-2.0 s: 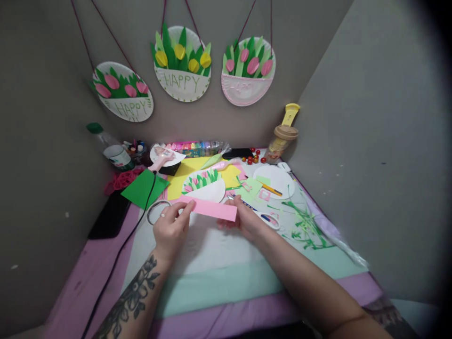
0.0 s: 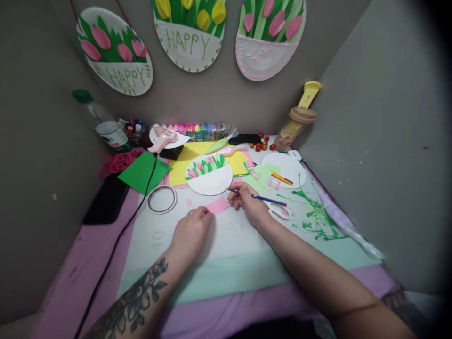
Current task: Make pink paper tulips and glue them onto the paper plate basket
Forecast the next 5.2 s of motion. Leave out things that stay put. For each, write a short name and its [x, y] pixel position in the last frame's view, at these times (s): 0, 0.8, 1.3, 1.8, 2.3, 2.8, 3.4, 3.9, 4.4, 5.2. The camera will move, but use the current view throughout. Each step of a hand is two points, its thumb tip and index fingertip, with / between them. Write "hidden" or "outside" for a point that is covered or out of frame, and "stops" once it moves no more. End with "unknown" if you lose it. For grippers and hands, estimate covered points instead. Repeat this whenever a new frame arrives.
blue pencil: [258, 197] [248, 208] [248, 200] [242, 192] [241, 193] [242, 194] [240, 194] stops
right hand: [241, 184]/[232, 189] [230, 195]/[227, 197] [226, 200]/[231, 201] [223, 195]/[232, 201] [222, 195]/[230, 202] [222, 196]/[229, 202] [221, 196]/[228, 202] [220, 198]/[228, 203] [218, 200]/[227, 206] [220, 202]/[230, 207]

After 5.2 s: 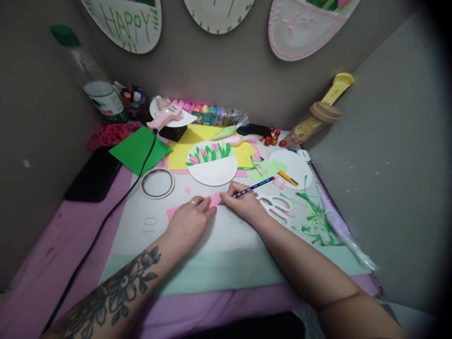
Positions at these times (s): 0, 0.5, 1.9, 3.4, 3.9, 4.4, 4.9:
right hand: [222, 194]/[232, 201] [226, 193]/[235, 199] [224, 187]/[231, 194] [231, 190]/[239, 197] [231, 192]/[239, 199] [227, 193]/[235, 201] [232, 191]/[239, 198]

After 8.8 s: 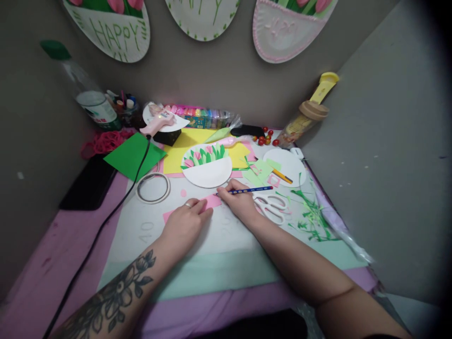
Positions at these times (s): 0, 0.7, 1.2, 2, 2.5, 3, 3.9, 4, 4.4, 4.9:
blue pencil: [244, 191] [241, 193] [243, 193] [244, 191] [241, 193] [241, 192] [242, 188] [242, 187] [257, 185] [246, 202]
left hand: [201, 218]/[209, 212] [203, 219]/[210, 211] [202, 218]/[210, 212] [201, 218]/[210, 212] [202, 219]/[210, 212] [202, 218]/[209, 212] [202, 218]/[210, 212] [202, 218]/[210, 212] [200, 215]/[207, 212] [201, 211]/[197, 209]
right hand: [219, 188]/[227, 196] [215, 193]/[224, 200] [218, 195]/[228, 202] [219, 190]/[226, 197] [217, 192]/[223, 198] [217, 193]/[224, 199] [219, 195]/[227, 198] [219, 195]/[227, 199] [232, 187]/[241, 193] [235, 190]/[233, 184]

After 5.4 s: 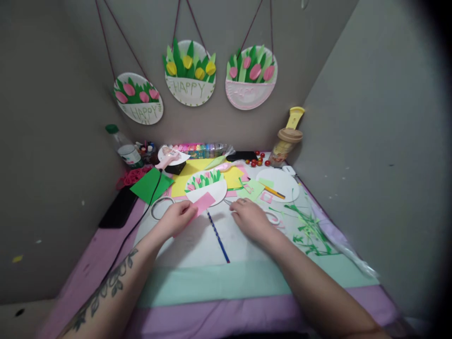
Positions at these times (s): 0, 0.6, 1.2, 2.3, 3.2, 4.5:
pink paper strip: [195, 208] [199, 181] [204, 184] [212, 199] [180, 184] [209, 238]
white-handled scissors: [259, 213] [258, 212] [232, 212] [239, 221] [270, 216] [255, 208]
small pink paper piece: hidden hidden hidden [240, 193] [248, 212] [232, 204]
left hand: [198, 208]/[191, 217] [201, 179]/[190, 188] [203, 182]/[195, 192] [218, 193]/[209, 201] [186, 177]/[184, 177] [232, 201]/[231, 204]
right hand: [235, 213]/[230, 213] [259, 219]/[262, 219] [233, 237]/[231, 222] [241, 245]/[242, 235] [279, 226]/[283, 223] [238, 214]/[233, 209]

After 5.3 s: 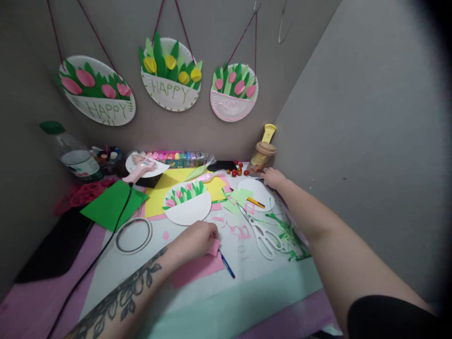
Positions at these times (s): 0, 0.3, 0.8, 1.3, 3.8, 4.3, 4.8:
white earbud case: [266, 176] [284, 159] [267, 270] [249, 249] [246, 261] [246, 261] [247, 250]
left hand: [209, 241]/[216, 246] [218, 232]/[220, 233] [273, 284]/[270, 261] [255, 263]/[241, 249] [261, 277]/[246, 258] [261, 279]/[248, 260] [255, 261]/[250, 234]
right hand: [264, 179]/[261, 178] [284, 161]/[285, 159] [278, 268]/[265, 274] [256, 256]/[255, 249] unknown

